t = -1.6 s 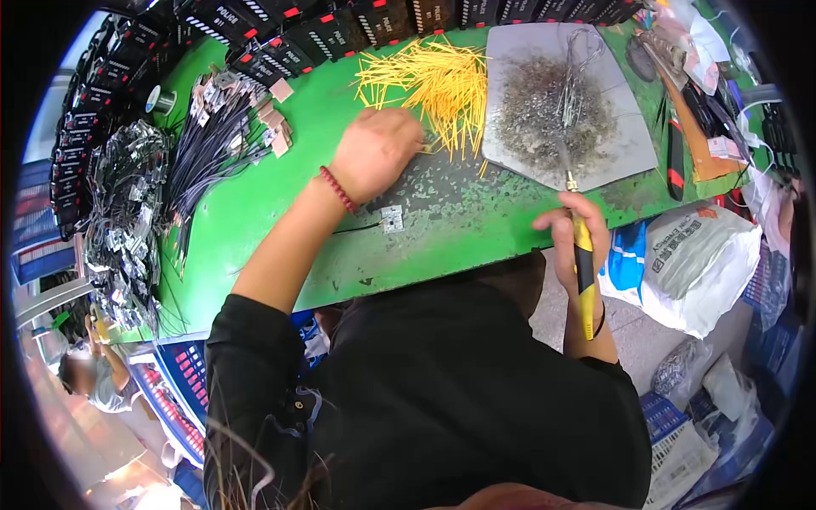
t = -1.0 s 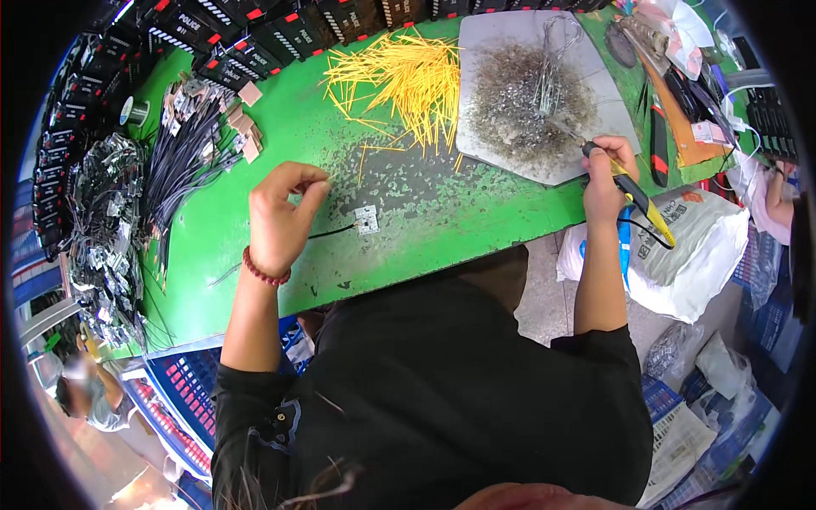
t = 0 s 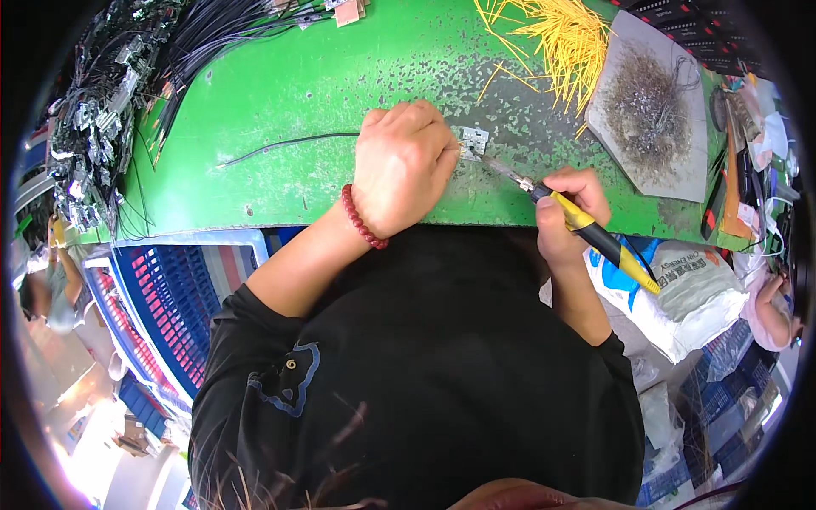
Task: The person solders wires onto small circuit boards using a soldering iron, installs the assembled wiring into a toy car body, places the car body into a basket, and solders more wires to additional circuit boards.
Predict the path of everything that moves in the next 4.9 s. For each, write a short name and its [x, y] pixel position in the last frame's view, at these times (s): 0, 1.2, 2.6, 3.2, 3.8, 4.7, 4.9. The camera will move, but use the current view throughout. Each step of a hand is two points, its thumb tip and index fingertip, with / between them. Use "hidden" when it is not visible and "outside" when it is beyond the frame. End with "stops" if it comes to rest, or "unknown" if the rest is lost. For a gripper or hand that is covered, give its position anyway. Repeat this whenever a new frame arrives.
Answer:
yellow and black soldering iron: [576, 218] [615, 222] [572, 220] [570, 205] [561, 187] [728, 280] [778, 308]
short yellow wire: [467, 153] hidden hidden hidden [437, 163] stops
short yellow wire: hidden [495, 76] [461, 155] [448, 156] [435, 157] stops
left hand: [449, 149]/[443, 152] [484, 107]/[473, 99] [448, 154]/[447, 151] [448, 153]/[448, 151] [226, 62]/[218, 59] [102, 197]/[63, 207] unknown
right hand: [541, 194]/[550, 182] [591, 201]/[598, 188] [534, 201]/[547, 189] [537, 189]/[550, 165] [536, 157]/[539, 128] [711, 227]/[718, 197] unknown

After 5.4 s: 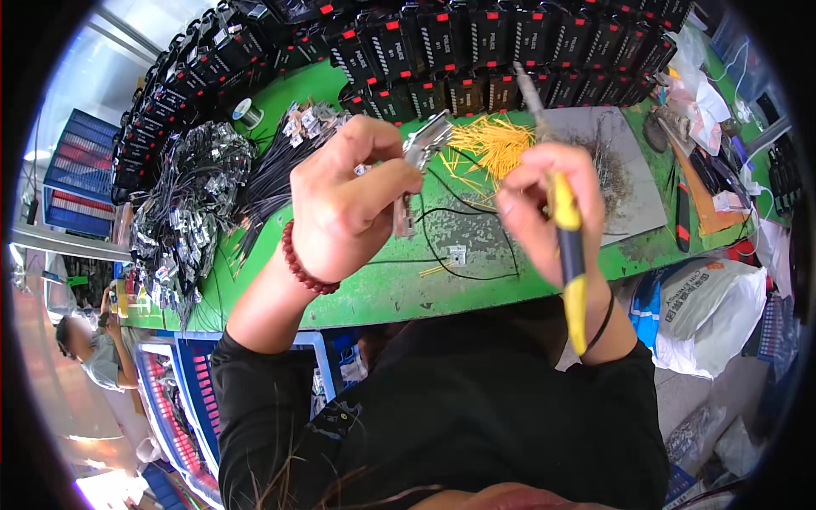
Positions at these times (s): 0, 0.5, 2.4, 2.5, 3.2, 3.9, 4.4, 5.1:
yellow and black soldering iron: [565, 210] [515, 222] [519, 269] [517, 269] [576, 266] [650, 250] [651, 253] [551, 275]
chrome toy light assembly with black wires: [418, 153] [317, 125] [307, 250] stops
left hand: [395, 185]/[413, 177] [307, 147]/[310, 135] [461, 256]/[458, 252] [461, 256]/[458, 252] [452, 262]/[453, 256] [451, 257]/[450, 253] [451, 256]/[449, 254] [458, 256]/[455, 252]
right hand: [505, 196]/[523, 154] [482, 208]/[473, 188] [485, 256]/[494, 231] [484, 257]/[493, 233] [558, 252]/[555, 225] [630, 224]/[631, 221] [634, 231]/[635, 227] [522, 267]/[530, 260]

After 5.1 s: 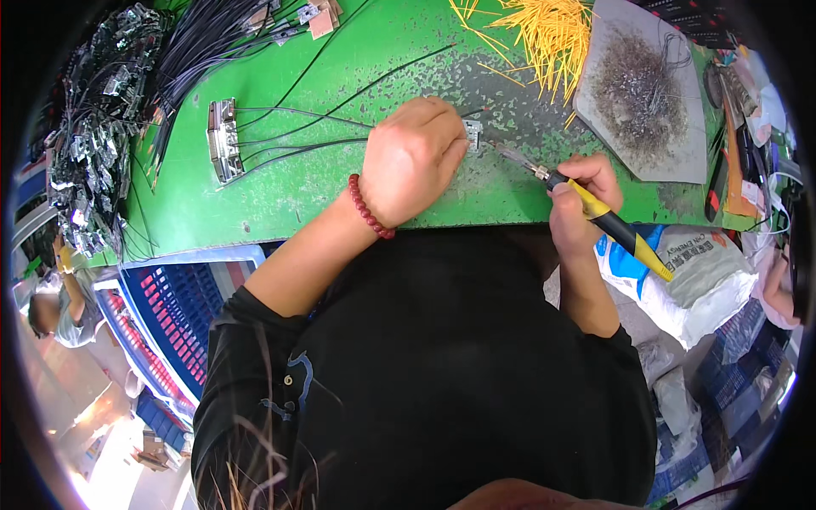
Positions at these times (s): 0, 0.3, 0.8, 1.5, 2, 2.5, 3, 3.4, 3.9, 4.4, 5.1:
yellow and black soldering iron: [590, 205] [586, 204] [589, 203] [585, 201] [583, 190] [562, 145] [568, 154] [558, 148] [606, 198] [586, 197] [591, 195]
left hand: [458, 142]/[456, 137] [459, 138]/[456, 135] [460, 138]/[456, 135] [462, 135]/[456, 134] [460, 137]/[453, 129] [471, 131]/[466, 112] [469, 137]/[470, 131] [473, 143]/[469, 135] [461, 135]/[455, 133] stops
right hand: [555, 183]/[563, 172] [546, 183]/[557, 173] [548, 179]/[559, 171] [543, 179]/[553, 167] [547, 158]/[551, 128] [503, 110]/[525, 76] [512, 128]/[545, 90] [496, 134]/[523, 93] [590, 173]/[564, 130] [548, 174]/[560, 167] [550, 172]/[564, 164]

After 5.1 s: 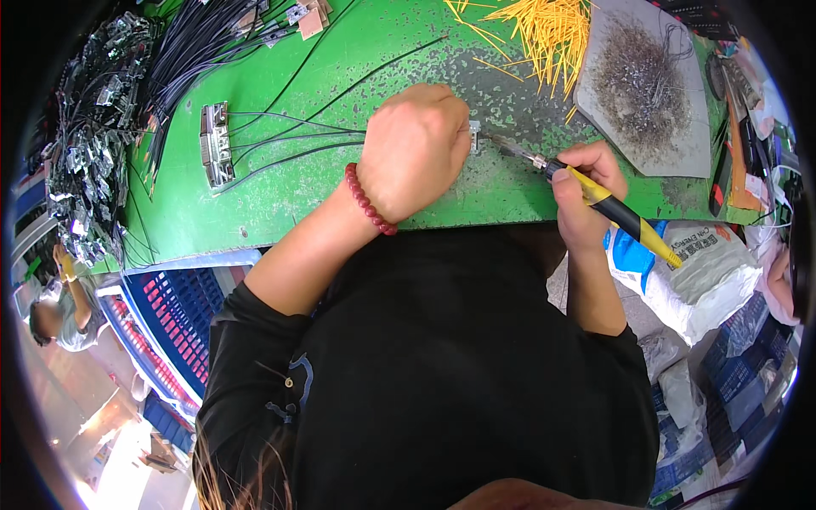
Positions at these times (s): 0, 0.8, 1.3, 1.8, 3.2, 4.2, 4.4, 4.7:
yellow and black soldering iron: [593, 193] [596, 197] [600, 203] [599, 203] [546, 114] [553, 124] [551, 148] [567, 158]
left hand: [457, 129]/[452, 129] [459, 127]/[452, 128] [458, 128]/[452, 129] [406, 47]/[394, 44] [448, 136]/[452, 125] [452, 129]/[455, 117] [456, 133]/[457, 120] [457, 127]/[452, 123]
right hand: [551, 169]/[564, 160] [556, 174]/[569, 163] [565, 175]/[577, 168] [566, 179]/[576, 168] [491, 83]/[499, 45] [491, 99]/[503, 58] [492, 124]/[512, 81] [502, 123]/[525, 85]

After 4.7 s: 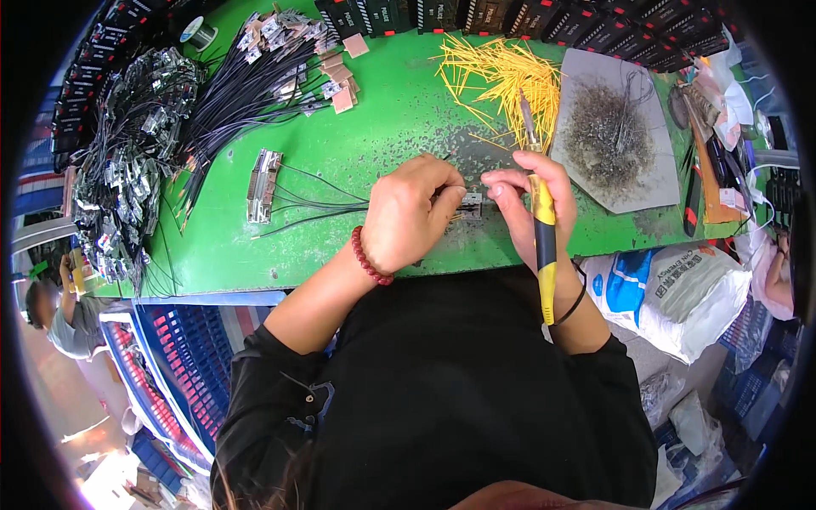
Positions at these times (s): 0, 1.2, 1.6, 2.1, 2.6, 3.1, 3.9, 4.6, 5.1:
yellow and black soldering iron: [542, 207] [500, 224] [612, 235] [670, 225] [665, 230] [565, 247] stops
left hand: [457, 189]/[454, 187] [455, 208]/[456, 201] [455, 208]/[455, 202] [448, 207]/[447, 206] [450, 207]/[450, 206] [458, 206]/[456, 201] [460, 205]/[457, 201] [457, 204]/[454, 202] [459, 199]/[451, 200]
right hand: [491, 185]/[507, 153] [483, 218]/[482, 183] [617, 231]/[594, 190] [654, 196]/[660, 203] [649, 202]/[653, 206] [537, 234]/[549, 227] [525, 239]/[538, 231] [534, 236]/[546, 228] [530, 233]/[541, 226]

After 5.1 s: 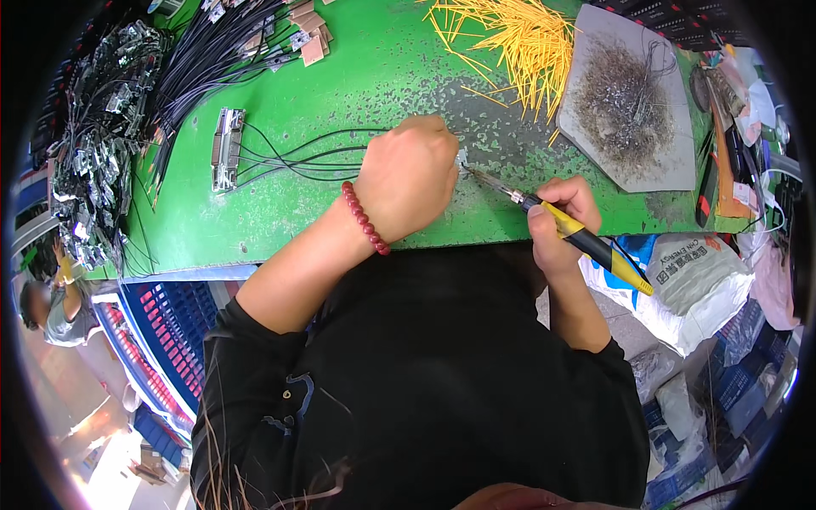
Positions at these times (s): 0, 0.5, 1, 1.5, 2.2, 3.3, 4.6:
yellow and black soldering iron: [565, 224] [560, 221] [560, 204] [505, 137] [521, 177] [503, 178] [548, 172]
right hand: [530, 206]/[544, 199] [524, 205]/[538, 196] [520, 181]/[525, 149] [474, 136]/[468, 101] [484, 160]/[492, 132] [480, 157]/[470, 133] [506, 153]/[510, 122]

